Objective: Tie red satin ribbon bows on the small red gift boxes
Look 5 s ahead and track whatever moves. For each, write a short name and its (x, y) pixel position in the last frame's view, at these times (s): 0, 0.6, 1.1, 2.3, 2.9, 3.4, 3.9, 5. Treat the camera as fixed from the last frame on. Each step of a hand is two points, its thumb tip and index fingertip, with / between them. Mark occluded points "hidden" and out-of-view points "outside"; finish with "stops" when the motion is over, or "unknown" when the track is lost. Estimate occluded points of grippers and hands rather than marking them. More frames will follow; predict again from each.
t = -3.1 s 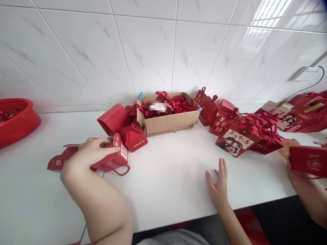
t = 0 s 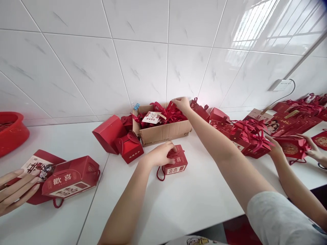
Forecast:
red satin ribbon: hidden (209, 149) (204, 157) (199, 159) (201, 160) (201, 158) (200, 159) (199, 162)
left hand: (173, 162)/(175, 155) (175, 162)/(177, 153) (178, 161)/(177, 153) (181, 159)/(179, 156) (179, 162)/(181, 159) stops

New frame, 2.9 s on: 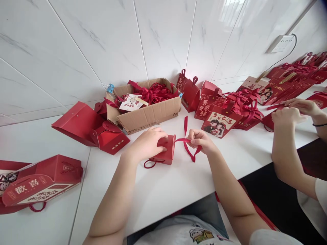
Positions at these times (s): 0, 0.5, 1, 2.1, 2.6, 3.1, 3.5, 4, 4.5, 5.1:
small red gift box with rope handles: (163, 150) (164, 149) (164, 149) (164, 149) (163, 150) (158, 150) (160, 151) (159, 151) (157, 151) (156, 153)
red satin ribbon: (189, 142) (188, 140) (188, 141) (187, 143) (183, 144) (161, 130) (164, 136) (159, 139) (156, 138) (154, 141)
left hand: (165, 147)/(168, 144) (166, 148)/(168, 143) (165, 147)/(168, 143) (166, 147)/(167, 144) (169, 142)/(162, 146) (143, 122)/(138, 131) (152, 149)/(141, 152) (150, 149)/(138, 148) (152, 149)/(141, 151) (152, 149)/(141, 152)
right hand: (189, 142)/(194, 141) (191, 140)/(195, 140) (191, 142)/(195, 142) (186, 144)/(190, 144) (178, 145)/(180, 146) (155, 133)/(158, 137) (157, 137)/(167, 147) (158, 141)/(162, 155) (154, 140)/(160, 156) (152, 144)/(160, 157)

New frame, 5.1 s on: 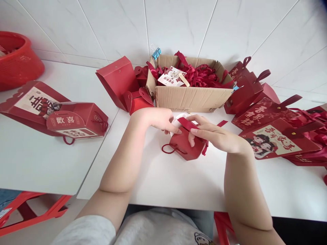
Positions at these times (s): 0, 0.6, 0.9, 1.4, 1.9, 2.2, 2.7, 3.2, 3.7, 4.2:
small red gift box with rope handles: (188, 141) (188, 140) (189, 140) (186, 139) (191, 139) (192, 137) (188, 138) (185, 136) (187, 129) (186, 128)
red satin ribbon: (191, 127) (192, 126) (191, 124) (191, 124) (187, 112) (192, 96) (204, 88) (214, 90) (191, 115) (189, 122)
left hand: (183, 134)/(168, 132) (182, 133)/(168, 130) (183, 133)/(169, 130) (183, 129)/(176, 125) (183, 76)/(171, 97) (162, 39)/(156, 74) unknown
right hand: (191, 129)/(192, 148) (195, 127)/(195, 141) (194, 126)/(194, 143) (187, 127)/(189, 144) (196, 124)/(190, 119) (212, 126)/(196, 109) (205, 147)/(187, 114) (195, 144)/(184, 109) (196, 124)/(195, 124) (192, 124)/(196, 113)

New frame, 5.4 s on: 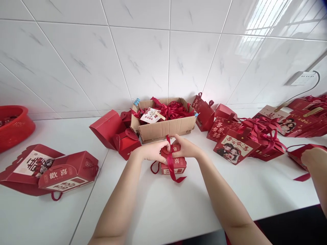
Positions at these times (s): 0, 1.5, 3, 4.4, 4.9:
small red gift box with rope handles: (173, 160) (180, 182) (173, 188) (170, 180) (172, 178)
red satin ribbon: (170, 159) (182, 162) (183, 136) (178, 136) (171, 132)
left hand: (169, 164)/(167, 153) (174, 184)/(183, 169) (184, 137)/(181, 138) (183, 138)/(177, 138) (170, 128)/(165, 131)
right hand: (170, 156)/(168, 139) (180, 147)/(179, 146) (185, 134)/(183, 131) (170, 158)/(177, 159) (168, 163)/(171, 158)

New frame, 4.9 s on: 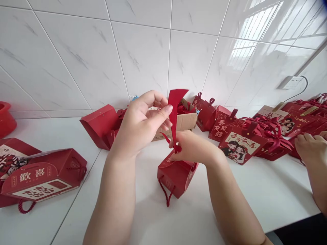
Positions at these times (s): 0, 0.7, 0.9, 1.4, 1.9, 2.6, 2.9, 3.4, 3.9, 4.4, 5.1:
small red gift box with rope handles: (177, 174) (176, 161) (173, 174) (176, 178) (183, 178) (183, 173) (183, 173) (190, 174) (185, 175) (187, 175) (177, 163)
red satin ribbon: (174, 119) (165, 123) (171, 124) (172, 118) (214, 126) (203, 106) (183, 116) (199, 123) (183, 122) (192, 124) (185, 128)
left hand: (175, 108)/(169, 112) (167, 96)/(165, 96) (174, 95)/(169, 102) (172, 100)/(170, 107) (211, 156)/(202, 146) (198, 106)/(198, 118) (192, 101)/(190, 100) (208, 114)/(203, 112) (194, 107)/(190, 104) (194, 106)/(191, 104) (182, 131)/(176, 137)
right hand: (170, 160)/(174, 154) (193, 123)/(192, 117) (189, 120)/(192, 102) (198, 109)/(196, 111) (227, 100)/(224, 106) (208, 101)/(200, 106) (220, 97)/(214, 101) (204, 109)/(192, 116) (182, 145)/(177, 135) (188, 120)/(178, 132) (186, 120)/(185, 139)

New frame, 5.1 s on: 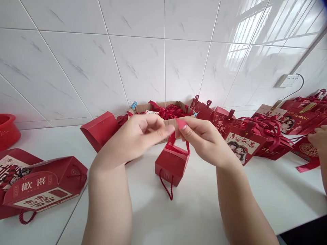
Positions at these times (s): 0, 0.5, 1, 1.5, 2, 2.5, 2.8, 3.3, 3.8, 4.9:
small red gift box with rope handles: (172, 165) (175, 169) (174, 169) (173, 160) (173, 157) (170, 157) (173, 158) (172, 159) (167, 163) (162, 163)
red satin ribbon: (179, 131) (186, 129) (181, 129) (175, 122) (172, 124) (175, 130) (177, 133) (177, 141) (168, 147) (163, 151)
left hand: (176, 134)/(171, 141) (185, 114)/(181, 135) (179, 113)/(179, 128) (163, 108)/(164, 121) (152, 106)/(155, 118) (148, 105)/(150, 118) (147, 106)/(148, 117) (150, 111)/(150, 121) (152, 115)/(149, 125) (147, 118)/(149, 121)
right hand: (178, 124)/(180, 142) (186, 119)/(180, 139) (186, 126)/(175, 139) (199, 121)/(192, 137) (207, 118)/(204, 140) (222, 121)/(230, 148) (240, 121)/(252, 155) (210, 149)/(234, 170) (199, 170)/(203, 185) (180, 207)/(188, 200)

